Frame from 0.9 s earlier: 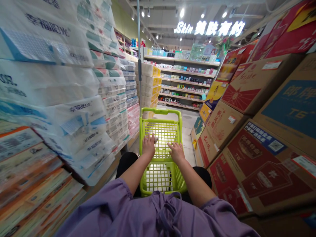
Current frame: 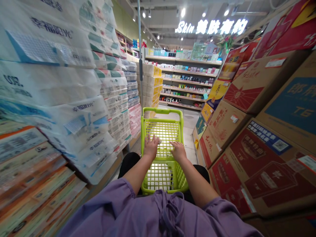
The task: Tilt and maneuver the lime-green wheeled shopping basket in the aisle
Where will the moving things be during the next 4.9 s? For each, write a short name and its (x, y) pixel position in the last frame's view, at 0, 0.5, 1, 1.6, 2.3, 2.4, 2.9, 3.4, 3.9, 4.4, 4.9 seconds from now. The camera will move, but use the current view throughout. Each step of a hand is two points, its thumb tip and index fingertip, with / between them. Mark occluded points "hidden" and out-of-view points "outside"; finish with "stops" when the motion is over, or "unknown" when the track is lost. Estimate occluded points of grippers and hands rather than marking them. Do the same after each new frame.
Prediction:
small grayish cleaning cloth: (156, 140) (163, 147) (160, 144) (165, 147) (161, 145) (166, 150) (164, 148) (158, 143) (161, 144) stops
left hand: (155, 146)/(160, 139) (158, 151)/(166, 145) (156, 150)/(164, 144) (158, 150)/(166, 146) (156, 150)/(165, 144) (160, 153)/(169, 149) (159, 152)/(167, 148) (157, 150)/(163, 145) (158, 151)/(166, 146) (157, 152)/(166, 145) (161, 151)/(165, 141)

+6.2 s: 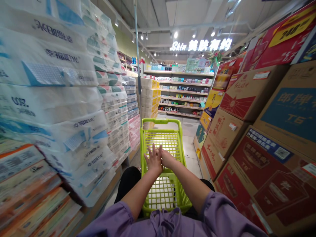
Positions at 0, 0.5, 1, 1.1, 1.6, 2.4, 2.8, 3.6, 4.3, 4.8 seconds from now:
small grayish cleaning cloth: (158, 152) (164, 149) (168, 147) (164, 153) (167, 153) (166, 156) (166, 156) (170, 156) (168, 155) (166, 157)
left hand: (159, 164)/(160, 146) (161, 167)/(159, 152) stops
right hand: (158, 158)/(152, 151) (163, 151)/(164, 144) (169, 154)/(163, 150) (168, 156)/(161, 152) (166, 160)/(163, 150) (168, 160)/(166, 152) (168, 160)/(165, 154) (170, 160)/(166, 155) (167, 162)/(163, 157) (167, 163)/(162, 156)

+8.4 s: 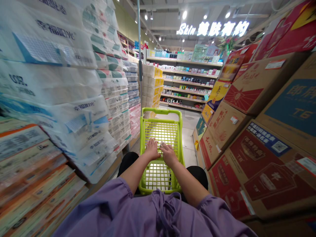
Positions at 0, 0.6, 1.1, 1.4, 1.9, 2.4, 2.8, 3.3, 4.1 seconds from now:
small grayish cleaning cloth: (162, 146) (171, 144) (167, 145) (170, 144) (166, 145) (162, 146) (161, 146) (169, 144) (165, 146)
right hand: (166, 151)/(160, 147) (170, 150)/(165, 143) (167, 151)/(162, 145) (170, 150)/(164, 143) (168, 151)/(163, 145) (166, 152)/(160, 146) (166, 152)/(159, 146) (170, 150)/(165, 144) (168, 152)/(161, 146)

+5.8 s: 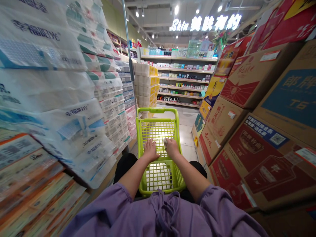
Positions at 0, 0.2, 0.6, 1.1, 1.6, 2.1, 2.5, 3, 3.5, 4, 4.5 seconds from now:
lime-green wheeled shopping basket: (159, 152) (158, 152) (159, 151) (160, 149) (162, 142) (162, 135) (167, 134) (167, 138) (166, 139) (162, 140) (161, 144)
small grayish cleaning cloth: (166, 142) (166, 143) (164, 146) (172, 142) (174, 140) (161, 144) (162, 144) (172, 140) (164, 142) (168, 145) (174, 149)
left hand: (158, 156)/(155, 142) (158, 156)/(155, 142) (158, 156)/(155, 142) (163, 155)/(160, 143) (185, 179)/(183, 161) (162, 160)/(162, 156) (154, 153)/(157, 153) (137, 149)/(140, 147) (163, 147)/(164, 138) (161, 147)/(165, 141) (174, 146)/(177, 137)

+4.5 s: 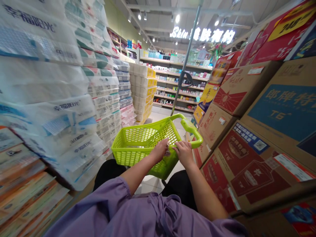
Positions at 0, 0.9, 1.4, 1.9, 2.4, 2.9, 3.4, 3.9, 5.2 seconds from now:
lime-green wheeled shopping basket: (154, 145) (161, 147) (160, 145) (159, 146) (157, 145) (156, 145) (154, 145) (155, 145) (151, 142)
small grayish cleaning cloth: (167, 151) (140, 153) (166, 150) (136, 149) (166, 150) (149, 150) (163, 151) (156, 150) (158, 147)
left hand: (167, 148)/(170, 138) (140, 149)/(140, 149) (165, 150)/(166, 147) (135, 147)/(135, 145) (165, 152)/(165, 143) (147, 151)/(153, 145) (160, 153)/(166, 145) (154, 150)/(158, 146) (157, 143)/(158, 143)
right hand: (174, 146)/(174, 144) (175, 150)/(176, 147) (170, 147)/(173, 145) (170, 148)/(172, 146) (169, 147)/(170, 145) (167, 148)/(169, 145) (167, 148)/(168, 145) (167, 148)/(168, 145) (183, 144)/(182, 142)

